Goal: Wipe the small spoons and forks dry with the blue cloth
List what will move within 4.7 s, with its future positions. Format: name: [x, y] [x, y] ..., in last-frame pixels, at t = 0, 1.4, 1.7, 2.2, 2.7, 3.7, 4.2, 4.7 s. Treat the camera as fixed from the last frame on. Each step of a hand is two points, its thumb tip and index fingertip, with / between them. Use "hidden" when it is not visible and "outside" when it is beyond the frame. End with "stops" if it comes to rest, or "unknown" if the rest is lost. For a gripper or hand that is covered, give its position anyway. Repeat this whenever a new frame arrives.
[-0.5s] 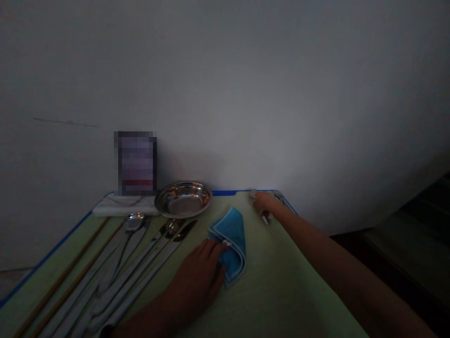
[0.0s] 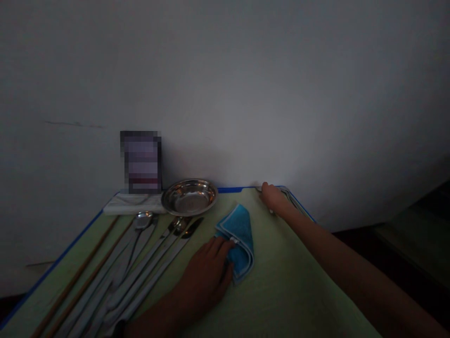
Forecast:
blue cloth with white trim: [238, 239] [231, 246] [235, 231] [244, 236] [246, 228] [243, 235] [261, 224] [255, 234]
small steel spoon with squarish bowl: [137, 237] hidden [193, 233] [217, 237] [225, 231] [228, 247] [235, 236] [237, 238]
right hand: [257, 195]/[260, 191] [234, 233]/[234, 232] [255, 217]/[252, 221] [261, 220]/[258, 218] [263, 215]/[261, 208] [251, 225]/[244, 224] [275, 215]/[257, 214] [269, 222]/[246, 227]

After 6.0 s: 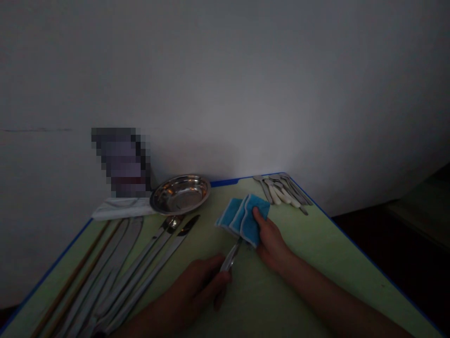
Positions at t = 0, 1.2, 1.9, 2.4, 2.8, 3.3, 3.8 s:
blue cloth with white trim: [245, 219] [241, 226] [239, 230] [240, 227] stops
small steel spoon with squarish bowl: [236, 246] [226, 245] [225, 253] [225, 251] [227, 251] [223, 256] [228, 254]
left hand: [231, 274]/[223, 298] [223, 255]/[221, 274] [227, 262]/[228, 274] [227, 263]/[229, 270] [229, 264]/[233, 270] [229, 264]/[234, 268] [230, 267]/[234, 273]
right hand: [255, 207]/[247, 207] [245, 216]/[242, 211] [239, 222]/[238, 213] [242, 220]/[241, 210] [250, 211]/[243, 206] [244, 217]/[241, 210] [249, 212]/[242, 210]

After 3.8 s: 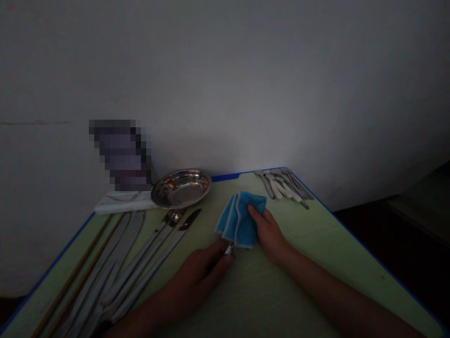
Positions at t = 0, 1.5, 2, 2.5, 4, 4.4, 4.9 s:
small steel spoon with squarish bowl: [230, 247] [237, 244] [238, 247] [235, 246] [234, 255] [235, 252] [218, 240]
left hand: [232, 260]/[236, 265] [232, 265]/[230, 276] [234, 268]/[229, 281] [233, 265]/[228, 280] [233, 271]/[228, 286] [232, 271]/[229, 284] [213, 245]/[213, 262]

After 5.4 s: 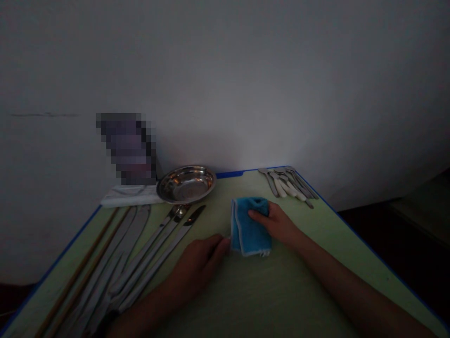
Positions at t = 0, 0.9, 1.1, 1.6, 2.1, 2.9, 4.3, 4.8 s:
blue cloth with white trim: [250, 225] [242, 214] [240, 215] [237, 218] [246, 206] [246, 205] [251, 205] [246, 211]
small steel spoon with squarish bowl: [229, 238] [231, 215] [233, 216] [228, 214] [237, 217] [234, 211] [235, 214] [236, 217]
left hand: [229, 242]/[225, 260] [223, 232]/[226, 246] [226, 236]/[227, 251] [222, 228]/[222, 249] [219, 224]/[226, 239] [217, 227]/[218, 233] [224, 231]/[229, 243] [226, 235]/[232, 248]
right hand: [250, 211]/[249, 211] [263, 195]/[244, 196] [260, 198]/[247, 197] [257, 200]/[241, 198] [265, 193]/[255, 190] [269, 193]/[252, 191] [262, 201]/[258, 201] [255, 202]/[248, 200]

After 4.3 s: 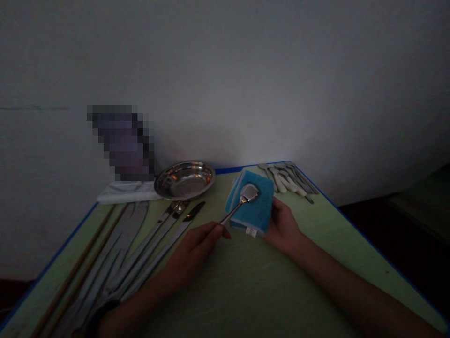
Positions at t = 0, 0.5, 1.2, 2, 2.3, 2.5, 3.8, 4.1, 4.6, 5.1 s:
blue cloth with white trim: [250, 201] [246, 207] [242, 208] [249, 209] [251, 200] [249, 199] [248, 199] [248, 199] stops
small steel spoon with squarish bowl: [234, 209] [235, 213] [232, 211] [239, 217] [239, 216] [237, 214] [234, 208] [238, 211] [239, 203] [242, 220]
left hand: [222, 227]/[228, 239] [225, 231]/[231, 244] [224, 230]/[231, 241] [230, 243]/[234, 251] [229, 239]/[235, 248] [225, 232]/[232, 239] [217, 223]/[223, 216] [224, 239]/[235, 233] [229, 238]/[237, 224] [233, 264]/[239, 267]
right hand: [261, 196]/[258, 197] [255, 198]/[248, 196] [253, 200]/[246, 197] [255, 196]/[252, 195] [262, 191]/[257, 191] [264, 191]/[257, 190] [264, 191]/[256, 185] [265, 190]/[256, 186] [263, 190]/[253, 187] [266, 189]/[252, 183]

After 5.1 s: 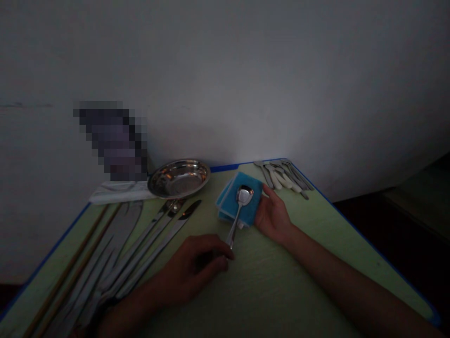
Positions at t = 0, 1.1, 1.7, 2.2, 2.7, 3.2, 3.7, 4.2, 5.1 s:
small steel spoon with squarish bowl: [236, 217] [233, 216] [241, 209] [218, 207] [221, 220] [215, 204] [225, 207] [229, 207] [241, 214]
left hand: [227, 261]/[232, 263] [233, 266]/[238, 262] [223, 250]/[239, 238] [223, 243]/[232, 232] [225, 248]/[234, 242] [220, 240]/[228, 231] [225, 253]/[238, 248] [227, 260]/[244, 255] [226, 254]/[236, 240]
right hand: [260, 186]/[246, 180] [264, 184]/[243, 184] [264, 184]/[243, 184] [264, 184]/[243, 185] [263, 185]/[242, 185] [261, 185]/[240, 183] [259, 186]/[243, 182] [254, 188]/[243, 185] [252, 189]/[242, 187]

